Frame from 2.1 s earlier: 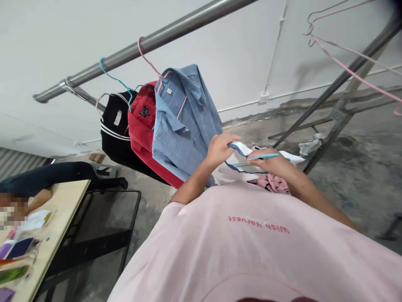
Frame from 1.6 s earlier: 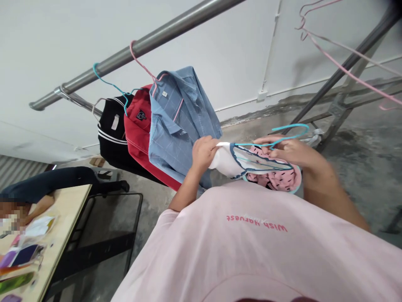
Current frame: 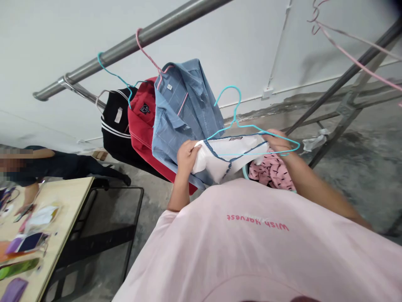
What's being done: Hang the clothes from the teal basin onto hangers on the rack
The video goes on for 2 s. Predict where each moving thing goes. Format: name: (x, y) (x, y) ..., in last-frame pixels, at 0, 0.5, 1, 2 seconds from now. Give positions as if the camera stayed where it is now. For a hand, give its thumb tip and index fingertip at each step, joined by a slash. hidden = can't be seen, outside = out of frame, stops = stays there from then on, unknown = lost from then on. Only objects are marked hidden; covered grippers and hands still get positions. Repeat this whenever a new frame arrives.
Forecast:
white top with blue trim: (226, 159) (231, 156) (237, 155) (236, 151)
teal wire hanger: (237, 128) (224, 125) (220, 123) (238, 124)
left hand: (199, 143)/(203, 145) (193, 142)/(196, 143) (192, 142)/(194, 140) (198, 141)/(201, 140)

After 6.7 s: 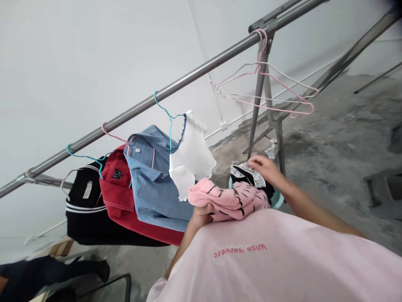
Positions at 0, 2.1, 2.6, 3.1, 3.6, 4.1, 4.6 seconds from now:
pink sweater with black dashes: hidden (233, 180) (256, 185) (255, 183) (243, 189) (234, 193) (230, 189)
off-white wire hanger: (270, 80) (261, 132) (251, 138) (250, 135) (274, 144) (293, 156) (259, 170)
right hand: (249, 164)/(249, 166) (256, 154)/(258, 158) (253, 164)/(254, 168) (255, 161)/(256, 165) (280, 158)/(275, 161) (361, 146)/(327, 162) (266, 173)/(272, 183)

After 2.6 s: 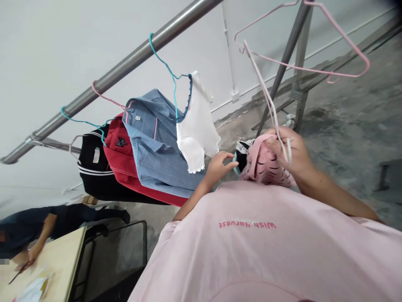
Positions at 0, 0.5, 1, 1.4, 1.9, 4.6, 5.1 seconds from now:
pink sweater with black dashes: (265, 162) (263, 160) (249, 165) (239, 168) (235, 164) (250, 166) (253, 163)
off-white wire hanger: (271, 105) (270, 101) (296, 116) (321, 130) (270, 146) (253, 149) (248, 141)
left hand: (237, 163)/(234, 158) (243, 160)/(241, 162) (222, 155)/(228, 157) (232, 153)/(233, 155) (209, 146)/(208, 148) (216, 150)/(219, 150) (210, 149)/(214, 153)
right hand: (266, 138)/(266, 144) (270, 135)/(269, 140) (300, 133)/(291, 137) outside/(365, 141) (278, 149)/(281, 161) (265, 151)/(274, 157) unknown

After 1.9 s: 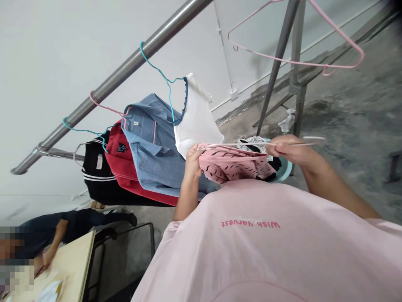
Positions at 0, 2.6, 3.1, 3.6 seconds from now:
pink sweater with black dashes: (232, 164) (248, 165) (251, 162) hidden
off-white wire hanger: (267, 144) (252, 147) (246, 140) hidden
left hand: (207, 147)/(205, 149) (214, 150)/(217, 150) (208, 150)/(212, 154) (196, 143)/(198, 138)
right hand: (275, 147)/(279, 158) (262, 149)/(272, 154) unknown

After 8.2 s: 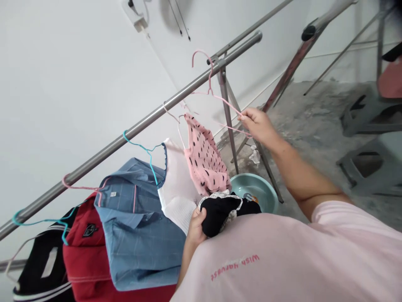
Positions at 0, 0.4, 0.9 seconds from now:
black top with lace collar: (223, 211) (228, 208) (236, 208)
pink wire hanger: (214, 109) (244, 175) (244, 174)
left hand: (206, 208)/(210, 204) (212, 204)/(216, 201) (227, 212)/(234, 198)
right hand: (240, 118)/(240, 122) (253, 181)/(257, 186) (245, 198)/(245, 191)

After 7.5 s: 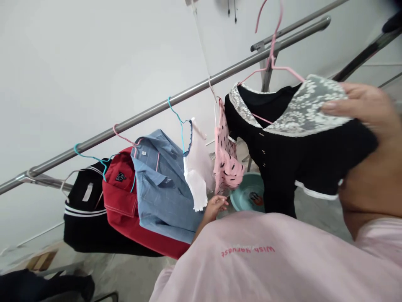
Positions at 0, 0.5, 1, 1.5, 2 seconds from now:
teal wire hanger: (182, 124) (182, 124) (182, 124) (183, 125) (164, 131)
pink sweater with black dashes: (226, 153) (226, 153) (226, 153) (227, 157) (217, 169)
off-white wire hanger: (216, 102) (216, 102) (216, 102) (213, 105) (194, 116)
left hand: (226, 198)/(225, 199) (224, 202)/(225, 203) (231, 204)/(230, 204) (183, 159)/(181, 151) (180, 148)/(181, 149)

